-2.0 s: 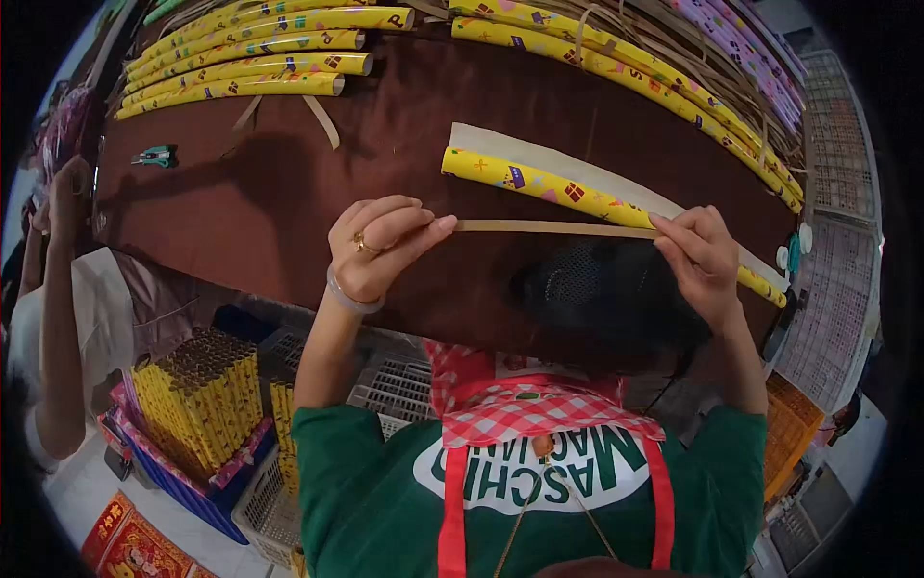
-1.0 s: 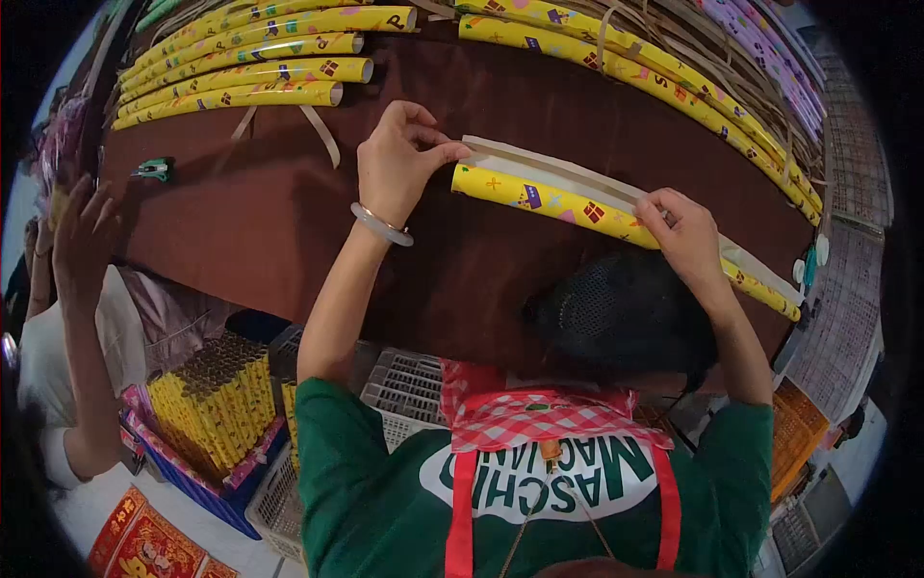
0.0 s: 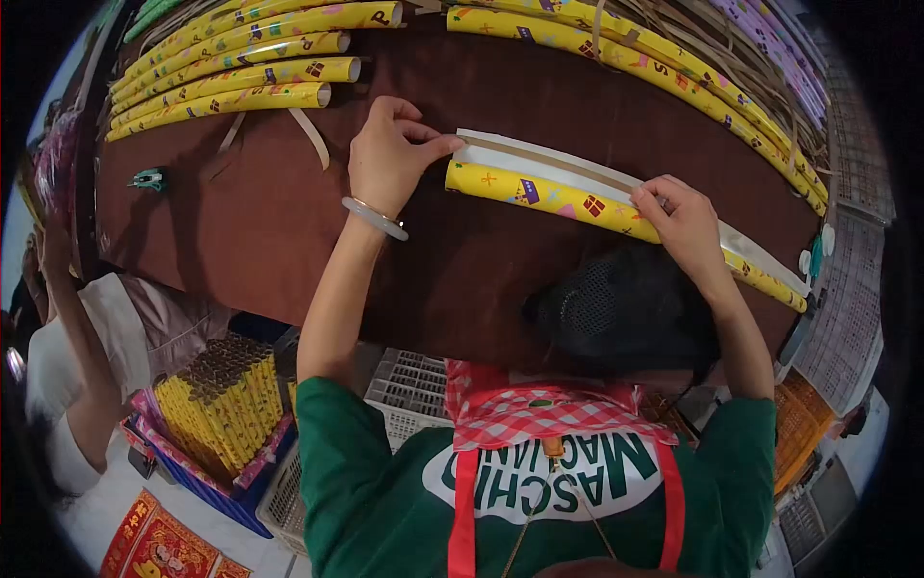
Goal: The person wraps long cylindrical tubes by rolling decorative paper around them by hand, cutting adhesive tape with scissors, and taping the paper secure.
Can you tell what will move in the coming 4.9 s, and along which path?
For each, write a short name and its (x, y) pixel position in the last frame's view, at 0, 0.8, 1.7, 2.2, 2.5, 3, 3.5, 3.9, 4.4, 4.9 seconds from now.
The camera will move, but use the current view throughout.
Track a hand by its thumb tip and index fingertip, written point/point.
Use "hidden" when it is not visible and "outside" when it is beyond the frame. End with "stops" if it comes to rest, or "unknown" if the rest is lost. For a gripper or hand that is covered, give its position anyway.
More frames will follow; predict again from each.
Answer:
long brown paper strip: (628, 188) (644, 185) (674, 206) (673, 204) (669, 201) (662, 199) (668, 201) (674, 201) (694, 210) (720, 226)
left hand: (455, 140)/(410, 118) (457, 139)/(419, 113) (456, 142)/(423, 116) (459, 141)/(424, 116) (456, 140)/(421, 114) (460, 140)/(419, 116) (445, 139)/(418, 104) (658, 181)/(668, 167) (650, 193)/(659, 151) (649, 194)/(660, 151)
right hand: (639, 193)/(639, 193) (655, 190)/(657, 196) (702, 219)/(700, 223) (698, 216)/(699, 221) (694, 213)/(700, 220) (696, 213)/(708, 219) (690, 210)/(708, 216) (683, 203)/(696, 205) (702, 216)/(709, 219) (766, 238)/(757, 234)

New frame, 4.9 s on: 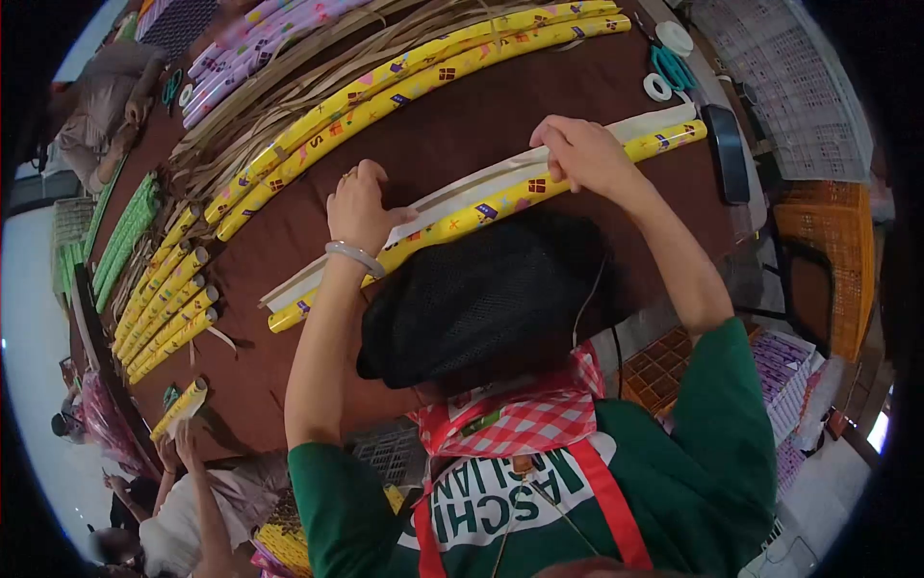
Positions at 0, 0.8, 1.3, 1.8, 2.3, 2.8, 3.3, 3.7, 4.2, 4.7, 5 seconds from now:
long brown paper strip: (488, 175) (485, 170) (486, 171) (488, 180) (488, 187) (489, 184) (489, 185) (486, 185) (491, 178) (517, 168) (568, 142)
white tape backing strip: (684, 98) (718, 114) (713, 79) stops
left hand: (407, 217)/(379, 183) (406, 217)/(378, 183) (404, 215)/(375, 184) (410, 217)/(379, 183) (406, 225)/(378, 181) (407, 226)/(378, 182) (405, 224)/(378, 182) (405, 224)/(383, 157) (406, 232)/(389, 146) (407, 219)/(422, 203) (572, 144)/(587, 138)
right hand: (545, 130)/(542, 134) (745, 113)/(751, 120) (566, 168)/(578, 151) (599, 144)/(607, 144) (618, 131)/(627, 132) (614, 127)/(627, 130) (611, 126)/(627, 129) (616, 122)/(631, 115) (456, 246)/(451, 216) (549, 206)/(551, 164) (602, 157)/(602, 150)

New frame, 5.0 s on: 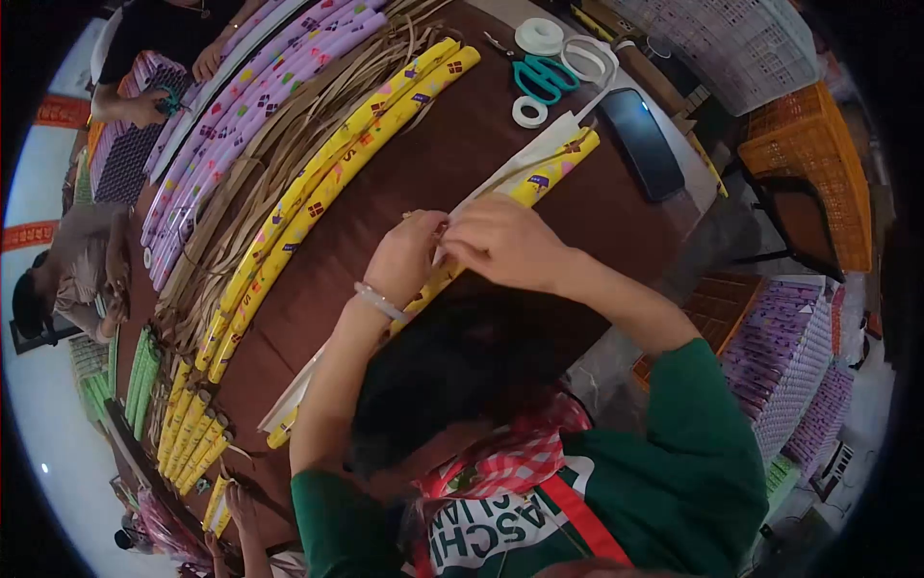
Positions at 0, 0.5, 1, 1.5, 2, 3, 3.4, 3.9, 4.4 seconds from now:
long brown paper strip: (445, 225) (456, 216) (492, 183) stops
white tape backing strip: (592, 62) (595, 59) (599, 65) (601, 63) (624, 28) (639, 47) stops
left hand: (437, 237)/(450, 224) (449, 233)/(479, 207) (457, 220)/(496, 175) (462, 218)/(496, 184) stops
right hand: (453, 252)/(455, 241) (537, 129)/(557, 137) (540, 127)/(551, 128) (545, 117)/(550, 118) (699, 20)/(700, 16) (541, 192)/(532, 169) (572, 155)/(557, 142) (588, 115)/(585, 107) (541, 139)/(519, 138)

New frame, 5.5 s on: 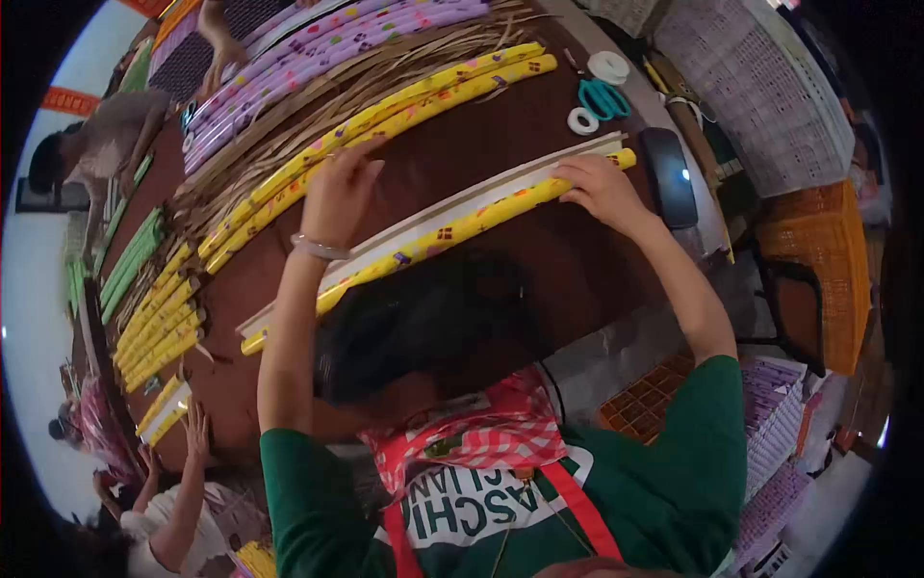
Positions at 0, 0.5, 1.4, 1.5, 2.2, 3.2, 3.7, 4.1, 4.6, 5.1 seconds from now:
yellow patterned paper-wrapped tube: (445, 234) (356, 273) (361, 278) (363, 276) (370, 278) (343, 288) (342, 295) (349, 294) (357, 289) (353, 263)
left hand: (377, 165)/(380, 141) (271, 340)/(258, 321) (273, 350)/(257, 335) (272, 351)/(258, 334) (270, 358)/(259, 340) (267, 342)/(254, 326) (271, 353)/(254, 334) (276, 356)/(254, 334) (278, 354)/(252, 332) (270, 322)/(245, 293)
right hand: (565, 199)/(558, 174) (523, 202)/(510, 180) (519, 210)/(507, 188) (523, 211)/(510, 187) (529, 211)/(520, 188) (550, 203)/(535, 181) (555, 204)/(544, 181) (546, 210)/(535, 187) (544, 209)/(530, 185) (523, 162)/(520, 153)

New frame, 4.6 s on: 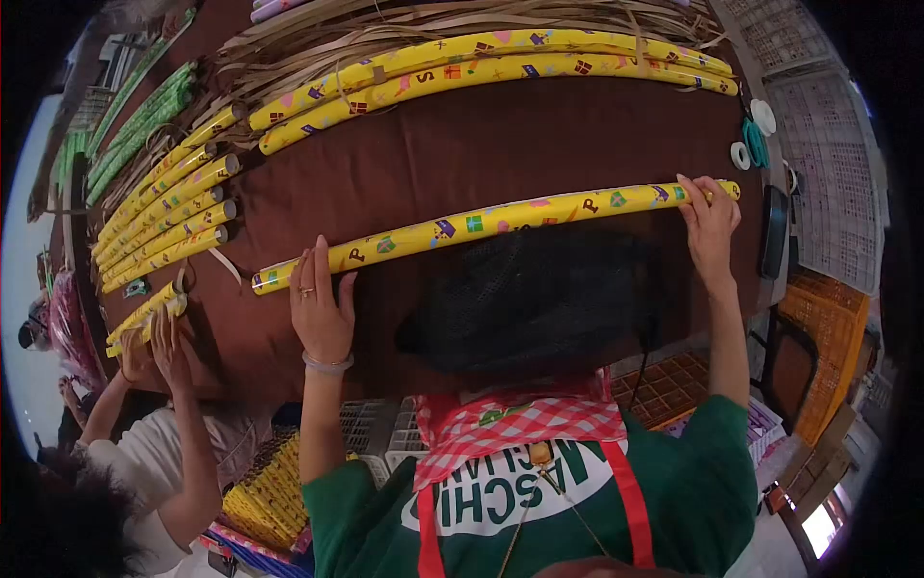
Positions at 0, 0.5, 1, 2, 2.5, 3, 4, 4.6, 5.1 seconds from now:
yellow patterned paper-wrapped tube: (505, 218) (503, 185) (508, 164) (500, 160) (491, 161) (471, 165) (460, 170) (445, 172) (439, 175)
left hand: (349, 272)/(324, 240) (347, 228)/(319, 185) (337, 199)/(315, 156) (337, 196)/(320, 156) unknown
right hand: (685, 204)/(682, 178) (682, 156)/(680, 145) (618, 172)/(614, 120) (596, 163)/(551, 170) (546, 171)/(500, 175) (507, 190)/(460, 189) (506, 194)/(453, 169) (476, 194)/(425, 171) (438, 194)/(404, 150)

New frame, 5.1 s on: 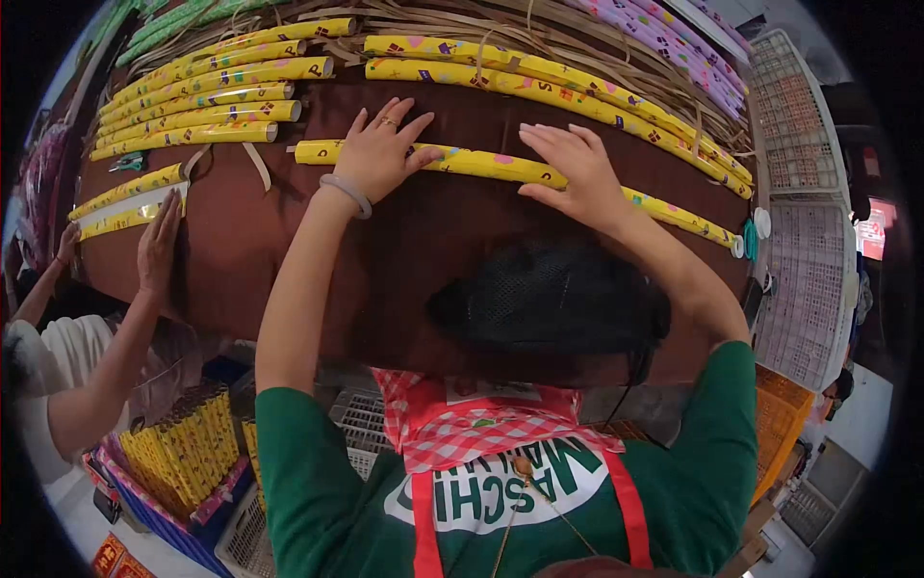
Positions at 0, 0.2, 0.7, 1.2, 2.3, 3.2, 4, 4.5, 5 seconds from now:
yellow patterned paper-wrapped tube: (534, 172) (528, 168) (527, 170) (525, 169) (521, 169) (517, 169) (505, 167) (487, 169) (485, 167)
right hand: (529, 187)/(524, 135) (513, 184)/(505, 149) (513, 182)/(508, 156) (523, 181)/(514, 142) (529, 188)/(509, 153) (515, 193)/(479, 164) (496, 186)/(470, 130) (485, 185)/(468, 114) (483, 186)/(475, 112)

